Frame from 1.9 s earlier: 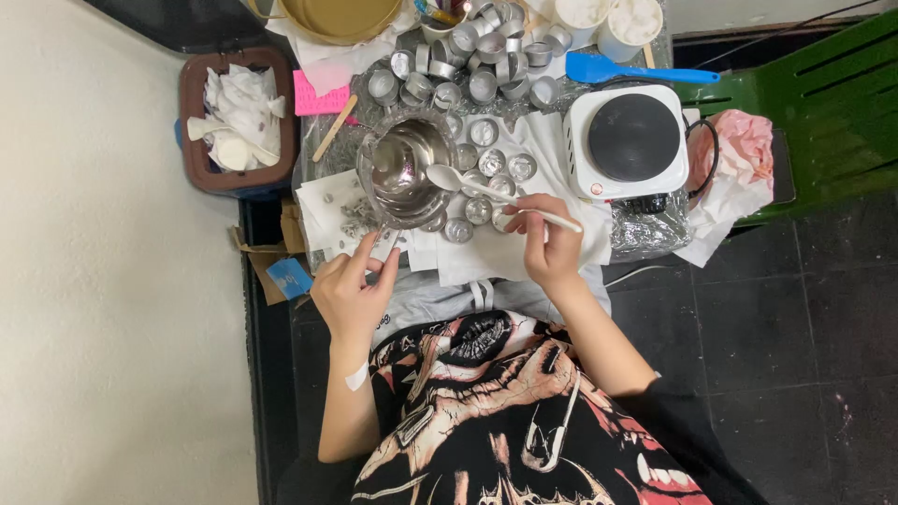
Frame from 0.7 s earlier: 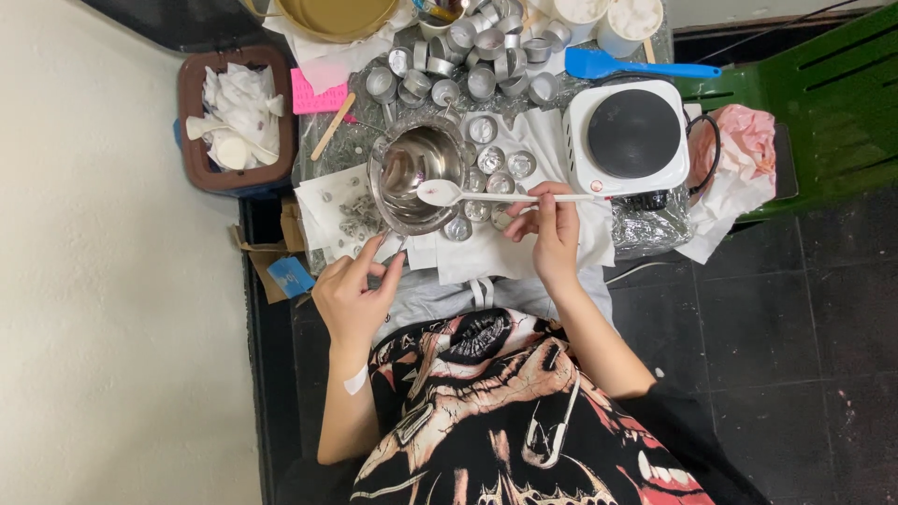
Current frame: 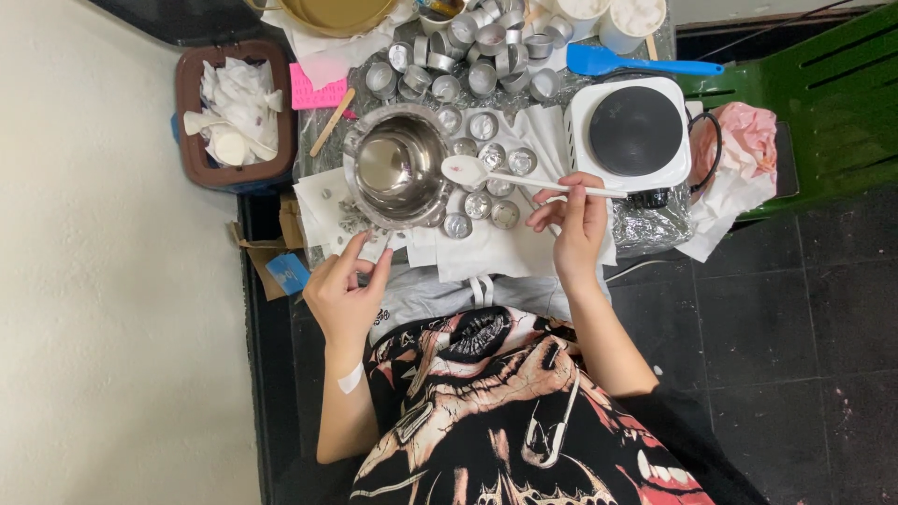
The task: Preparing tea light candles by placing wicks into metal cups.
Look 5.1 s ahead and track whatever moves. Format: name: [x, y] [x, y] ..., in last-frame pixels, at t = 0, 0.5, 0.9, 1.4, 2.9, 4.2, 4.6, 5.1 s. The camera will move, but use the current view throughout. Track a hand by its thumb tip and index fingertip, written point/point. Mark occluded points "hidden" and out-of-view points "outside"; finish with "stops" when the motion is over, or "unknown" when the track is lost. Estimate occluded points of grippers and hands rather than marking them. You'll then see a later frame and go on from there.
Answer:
steel melting pot with handle: [397, 166] [370, 162] [376, 162] [378, 163] [397, 174] [438, 174] [446, 154] [461, 128]
long white plastic spoon: [526, 181] [543, 180] [541, 179] [541, 180] [586, 186] [550, 193] [568, 179] [579, 166]
left hand: [384, 252]/[366, 233] [367, 249]/[346, 232] [370, 248]/[350, 229] [372, 249]/[352, 230] [385, 262]/[366, 236] [406, 259]/[393, 237] [412, 236]/[404, 218] [424, 208]/[421, 186]
right hand: [581, 188]/[564, 183] [592, 193]/[578, 185] [588, 194]/[575, 186] [588, 196]/[574, 187] [638, 202]/[624, 193] [603, 204]/[592, 196] [620, 191]/[608, 184] [634, 182]/[620, 175]

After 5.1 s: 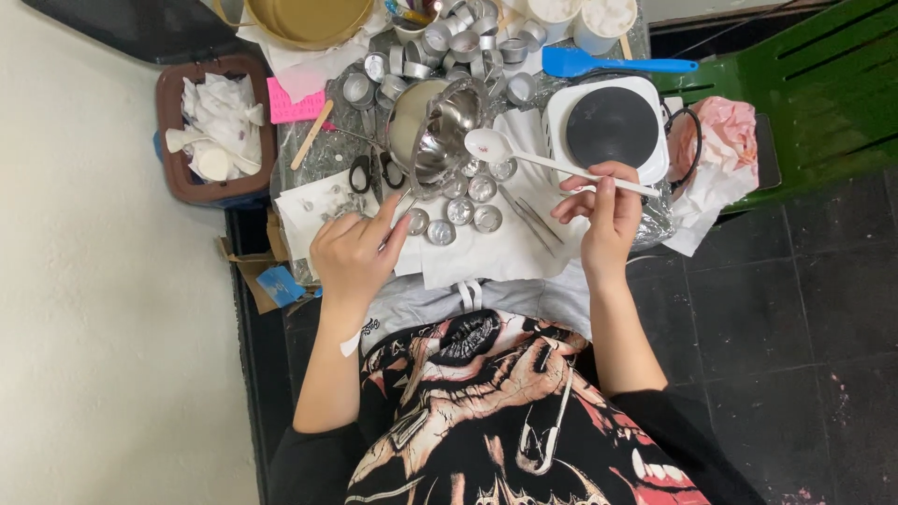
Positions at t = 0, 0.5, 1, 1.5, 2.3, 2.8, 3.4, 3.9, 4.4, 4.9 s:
steel melting pot with handle: [435, 133] [446, 124] [458, 122] [464, 124] [460, 123] [421, 132] [419, 146] [414, 156] [413, 164] [415, 167]
long white plastic spoon: [556, 166] [559, 167] [565, 168] [568, 170] [566, 169] [538, 163] [499, 147] [493, 150] [494, 160] [495, 170]
left hand: [403, 214]/[398, 193] [413, 209]/[411, 188] [419, 209]/[424, 188] [418, 213]/[429, 190] [420, 212]/[421, 190] [397, 215]/[381, 190] [380, 233]/[366, 207] [370, 242]/[358, 217] [368, 249]/[355, 227] [371, 252]/[360, 232]
right hand: [609, 179]/[595, 172] [612, 180]/[597, 173] [617, 183]/[604, 176] [618, 183]/[605, 177] [616, 184]/[603, 176] [583, 181]/[572, 171] [541, 152]/[520, 154] [536, 156]/[515, 156] [539, 166]/[521, 167] [541, 182]/[521, 181]

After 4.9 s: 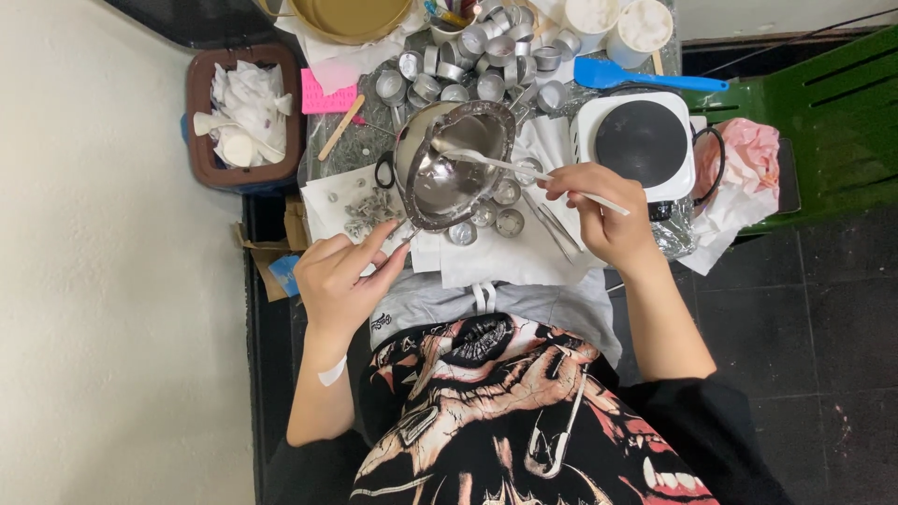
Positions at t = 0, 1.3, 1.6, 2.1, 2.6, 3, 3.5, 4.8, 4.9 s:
steel melting pot with handle: [452, 163] [449, 167] [441, 171] [427, 168] [423, 168] [410, 165] [341, 164] [208, 241] [179, 236]
long white plastic spoon: [529, 173] [523, 197] [537, 196] [559, 188] [562, 189] [569, 186] [547, 181] [319, 157] [257, 136]
left hand: [399, 243]/[392, 222] [408, 244]/[398, 217] [402, 248]/[388, 224] [395, 251]/[377, 225] [395, 253]/[373, 225] [386, 251]/[364, 225] [339, 257]/[316, 237] [252, 314]/[224, 308] [234, 302]/[206, 299]
right hand: [574, 187]/[554, 185] [579, 207]/[556, 202] [600, 213]/[570, 205] [624, 204]/[606, 196] [626, 205]/[611, 197] [633, 205]/[618, 197] [604, 205]/[593, 197] [381, 150]/[368, 150] [313, 144]/[307, 136]

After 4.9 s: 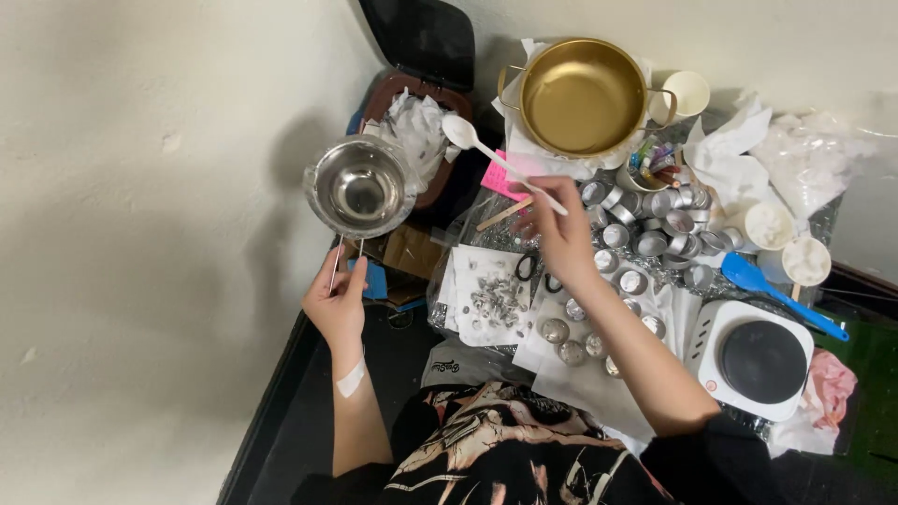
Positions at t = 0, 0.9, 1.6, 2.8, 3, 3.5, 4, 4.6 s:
steel melting pot with handle: [361, 185] [339, 161] [439, 164] [560, 232] [542, 226] [562, 217] [518, 205] [475, 189]
long white plastic spoon: [502, 164] [438, 125] [639, 277] [653, 299] stops
crumpled white paper towel: [730, 157] [730, 157] [730, 157] [777, 188] [841, 198] [838, 207] [841, 186] [699, 116]
left hand: [362, 261]/[341, 245] [349, 229]/[329, 217] [416, 237]/[402, 215] [512, 298]/[504, 270] [501, 294]/[493, 267] [514, 285]/[505, 258] [481, 279]/[468, 252] [449, 264]/[435, 242]
right hand: [537, 196]/[532, 185] [455, 135]/[455, 132] [694, 288]/[710, 288] [764, 214]/[780, 201] [840, 193]/[863, 191] [863, 200]/[860, 192] [821, 191]/[848, 176] [696, 132]/[700, 109]

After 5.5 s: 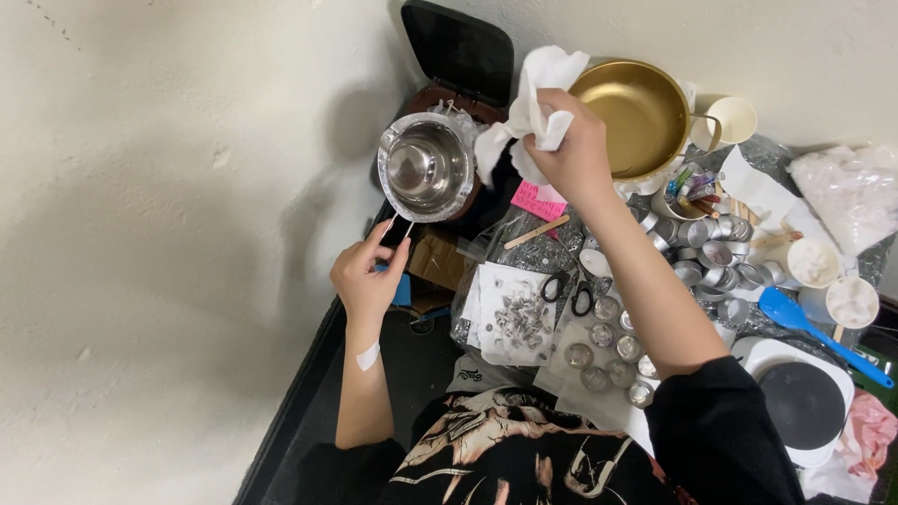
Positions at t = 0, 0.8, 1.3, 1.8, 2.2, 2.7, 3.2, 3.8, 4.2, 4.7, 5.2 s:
steel melting pot with handle: [427, 167] [429, 171] [448, 173] [443, 173] [441, 174] [442, 169] [449, 171] [414, 171] [403, 166] [412, 177] [422, 178]
crumpled white paper towel: [533, 109] [425, 167] [439, 164] [435, 170] [434, 173] [437, 175] [445, 180] [455, 158] [488, 135] [532, 119] [508, 142]
left hand: [404, 239]/[391, 221] [408, 241]/[394, 222] [417, 244]/[404, 222] [420, 245]/[408, 229] [419, 244]/[408, 229] [421, 243]/[410, 229] [427, 243]/[417, 228] [396, 240]/[383, 224] [386, 243]/[366, 224] [392, 256]/[371, 236] [402, 256]/[384, 240]
right hand: [530, 139]/[542, 114] [453, 186]/[447, 183] [456, 181]/[457, 178] [458, 180]/[460, 182] [454, 178]/[451, 179] [453, 186]/[439, 181] [446, 196]/[448, 183] [456, 169]/[450, 160] [494, 144]/[487, 130] [539, 123]/[533, 104] [519, 152]/[518, 133]

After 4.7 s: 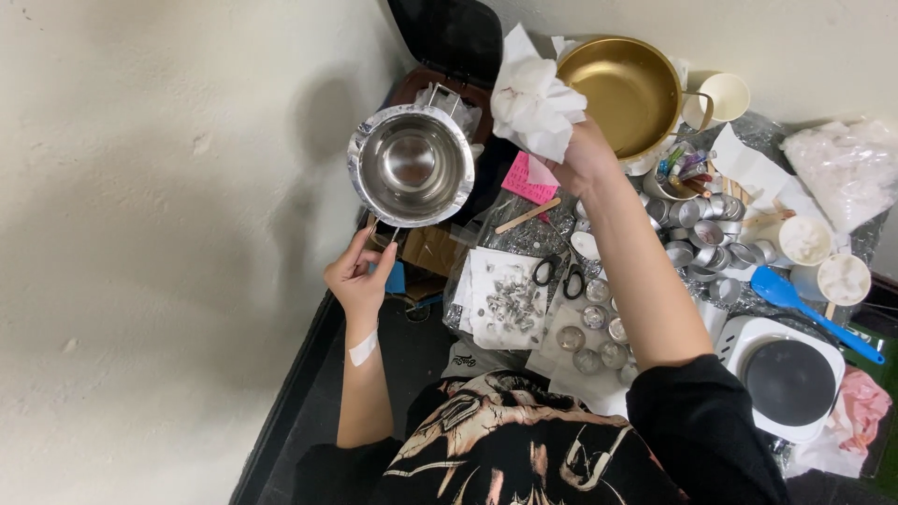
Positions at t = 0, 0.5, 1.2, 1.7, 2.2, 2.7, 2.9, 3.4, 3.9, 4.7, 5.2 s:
steel melting pot with handle: [411, 164] [422, 166] [466, 181] [476, 187] [479, 185] [444, 171] [443, 171] [447, 169] [421, 168] [387, 164] [372, 181]
crumpled white paper towel: [533, 104] [508, 127] [456, 185] [465, 187] [458, 195] [471, 160] [519, 139] [542, 139] [537, 141] [515, 139] [440, 120]
left hand: [391, 245]/[370, 224] [401, 244]/[383, 228] [429, 251]/[415, 236] [433, 255]/[419, 238] [438, 253]/[429, 236] [419, 244]/[405, 226] [412, 247]/[398, 229] [414, 246]/[401, 230] [398, 248]/[381, 230] [377, 250]/[356, 233] [371, 259]/[355, 246]
right hand: [541, 108]/[534, 90] [520, 138]/[519, 119] [466, 189]/[453, 177] [476, 202]/[473, 202] [474, 203]/[451, 182] [470, 179]/[472, 152] [518, 162]/[517, 136] [541, 158]/[537, 131] [538, 163]/[532, 136] [518, 156]/[515, 131] [446, 151]/[459, 128]

